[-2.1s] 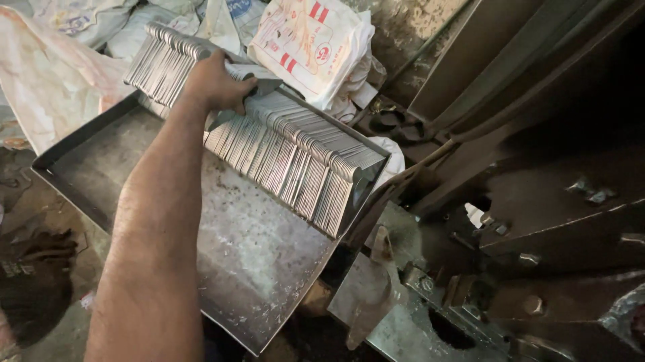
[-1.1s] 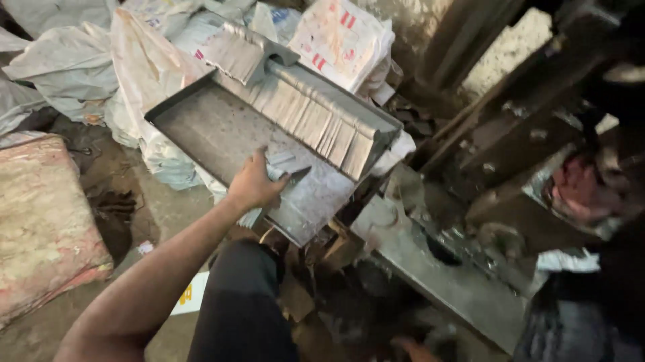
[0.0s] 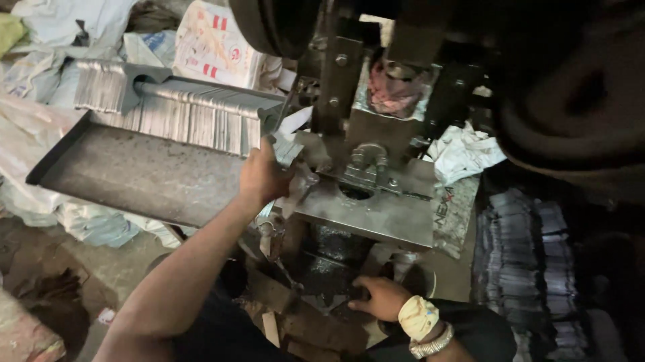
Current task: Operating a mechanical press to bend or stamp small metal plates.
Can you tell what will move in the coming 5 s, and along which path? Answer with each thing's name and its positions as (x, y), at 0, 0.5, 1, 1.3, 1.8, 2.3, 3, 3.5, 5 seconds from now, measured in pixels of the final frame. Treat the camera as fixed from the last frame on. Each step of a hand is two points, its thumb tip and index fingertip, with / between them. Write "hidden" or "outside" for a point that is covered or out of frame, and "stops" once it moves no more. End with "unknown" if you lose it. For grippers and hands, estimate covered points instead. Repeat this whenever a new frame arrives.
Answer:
stack of notched metal plates: (282, 161) (300, 160) (306, 173) (311, 165) (298, 172) (303, 178) (312, 172) (305, 161) (314, 155)
left hand: (294, 172)/(270, 141) (302, 179)/(298, 151) (312, 207)/(323, 156) (319, 187)/(317, 143) (291, 173)/(292, 164) (288, 188)/(298, 173) (303, 194)/(305, 175) (309, 183)/(308, 169) (349, 236)/(363, 213)
right hand: (352, 307)/(356, 284) (370, 323)/(374, 294) (369, 319)/(370, 289) (369, 313)/(372, 283) (361, 312)/(364, 288) (301, 233)/(315, 209) (279, 222)/(303, 195) (383, 257)/(381, 243) (405, 219)/(406, 202)

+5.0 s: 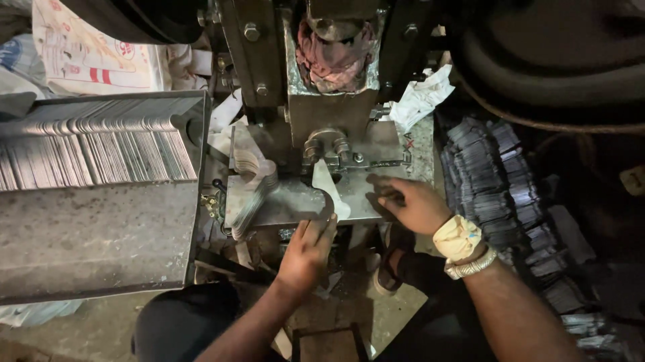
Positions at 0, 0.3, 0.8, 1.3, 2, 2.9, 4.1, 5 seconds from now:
flat notched metal plate: (333, 199) (333, 204) (333, 195) (327, 186) (333, 206) (375, 203) (388, 173) (388, 173)
left hand: (325, 244)/(333, 214) (325, 252)/(334, 223) (327, 235)/(334, 210) (328, 231)/(330, 215) (251, 198)/(243, 177) (327, 237)/(330, 216) (325, 242)/(325, 225) (250, 200)/(245, 177)
right hand: (383, 204)/(378, 183) (380, 204)/(379, 188) (362, 200)/(358, 186) (341, 225)/(326, 200) (337, 183)/(332, 194) (381, 193)/(380, 190) (334, 231)/(323, 213) (333, 184)/(329, 192)

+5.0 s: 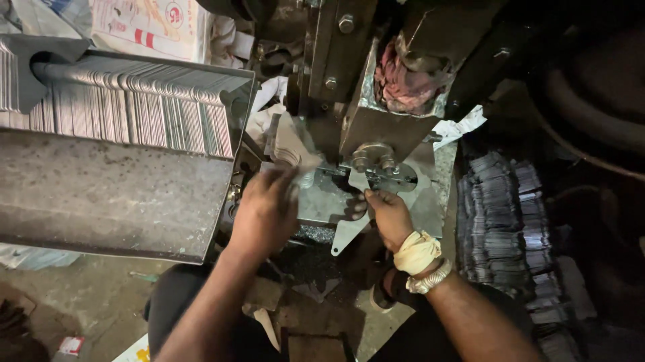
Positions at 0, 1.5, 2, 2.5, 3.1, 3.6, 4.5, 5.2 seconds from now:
flat notched metal plate: (358, 209) (425, 190) (425, 190) (425, 190) (425, 190) hidden hidden hidden
flat notched metal plate: hidden (372, 200) (397, 214) (375, 202) (387, 224) (413, 183) (418, 187) (418, 187)
flat notched metal plate: hidden hidden hidden hidden (362, 205) (366, 201) (348, 221) (354, 212)
left hand: (293, 192)/(292, 169) (374, 241)/(377, 220) (326, 208)/(309, 180) (298, 197)/(296, 183) (349, 237)/(354, 216) (354, 241)/(358, 220) (322, 227)/(325, 203) (292, 202)/(293, 179)
right hand: (367, 191)/(361, 198) (394, 228)/(380, 198) (406, 205)/(406, 212) (386, 214)/(380, 192) (395, 213)/(394, 214) (418, 168)/(424, 168) (368, 241)/(363, 232) (363, 194)/(356, 201)

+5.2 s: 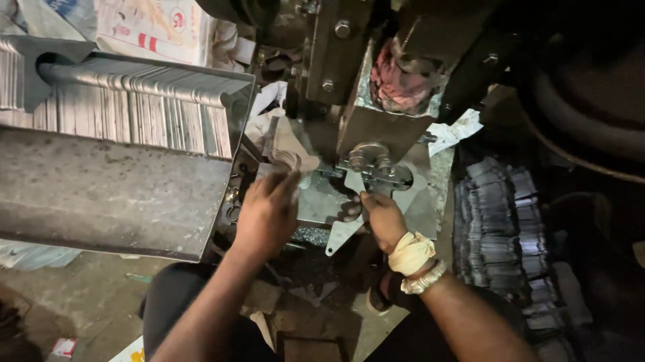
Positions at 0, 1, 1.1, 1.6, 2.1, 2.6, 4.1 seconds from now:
flat notched metal plate: (355, 211) (417, 185) (413, 188) (425, 183) (425, 183) (425, 183) hidden
flat notched metal plate: hidden (371, 198) (368, 201) (370, 199) (364, 218) (359, 208) (425, 181)
left hand: (295, 197)/(297, 175) (357, 238)/(362, 219) (358, 236)/(361, 217) (360, 239)/(364, 217) (290, 193)/(284, 165) (291, 191)/(294, 169) (354, 236)/(359, 215)
right hand: (364, 194)/(357, 201) (426, 173)/(429, 169) (425, 172)/(431, 169) (373, 235)/(364, 206) (371, 199)/(361, 207) (365, 192)/(356, 200) (375, 224)/(368, 202)

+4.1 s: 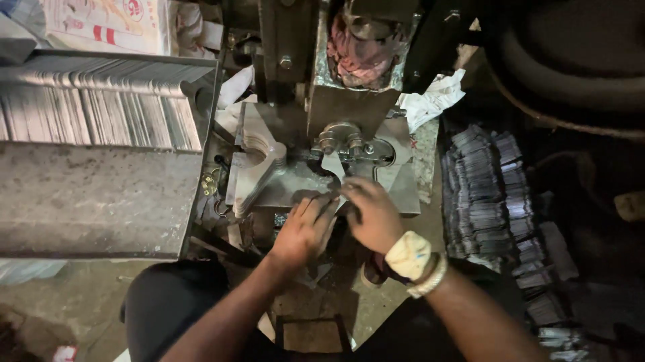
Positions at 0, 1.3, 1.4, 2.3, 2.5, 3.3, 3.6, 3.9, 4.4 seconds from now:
flat notched metal plate: (337, 181) (341, 194) (341, 198) (400, 161) stops
flat notched metal plate: hidden (320, 182) (332, 185) (324, 184) (349, 178) (337, 208) (337, 202) (339, 198) (368, 212)
left hand: (333, 222)/(337, 200) (300, 219)/(305, 197) (308, 227)/(313, 208) (314, 224)/(323, 202) (326, 212)/(331, 191) (270, 193)/(261, 163) (265, 186)/(264, 162) (266, 180)/(267, 157) (256, 181)/(259, 163)
right hand: (354, 208)/(345, 186) (347, 175)/(341, 184) (348, 175)/(346, 184) (416, 147)/(419, 143) (370, 192)/(372, 170) (342, 191)/(333, 196) (343, 180)/(335, 189) (346, 178)/(340, 188) (374, 200)/(369, 203)

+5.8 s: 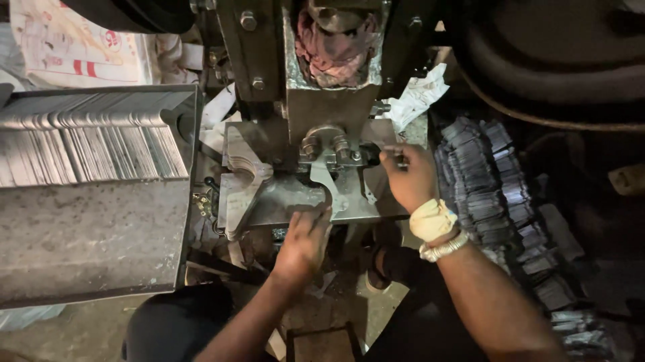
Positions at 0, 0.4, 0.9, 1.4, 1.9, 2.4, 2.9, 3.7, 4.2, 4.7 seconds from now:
flat notched metal plate: (381, 173) (385, 160) (385, 160) (385, 160) (385, 160) (385, 160) hidden hidden hidden hidden
flat notched metal plate: (331, 191) (331, 189) (325, 188) (331, 210) (324, 204) (358, 212) (379, 165) stops
flat notched metal plate: hidden hidden hidden hidden hidden (326, 195) (332, 188) (312, 224) (320, 220) (327, 214)
left hand: (326, 235)/(328, 211) (324, 236)/(330, 215) (324, 233)/(326, 212) (244, 195)/(233, 177) (246, 208)/(244, 181) (317, 232)/(319, 213) (325, 232)/(328, 212) (303, 243)/(300, 207) (245, 206)/(235, 180) (247, 204)/(238, 178)
right hand: (381, 155)/(387, 151) (352, 187)/(346, 177) (335, 220)/(322, 201) (334, 193)/(324, 200) (330, 182)/(320, 192) (366, 195)/(365, 195) (384, 142)/(391, 139) (335, 234)/(322, 222) (320, 208)/(317, 216) (331, 200)/(322, 209)

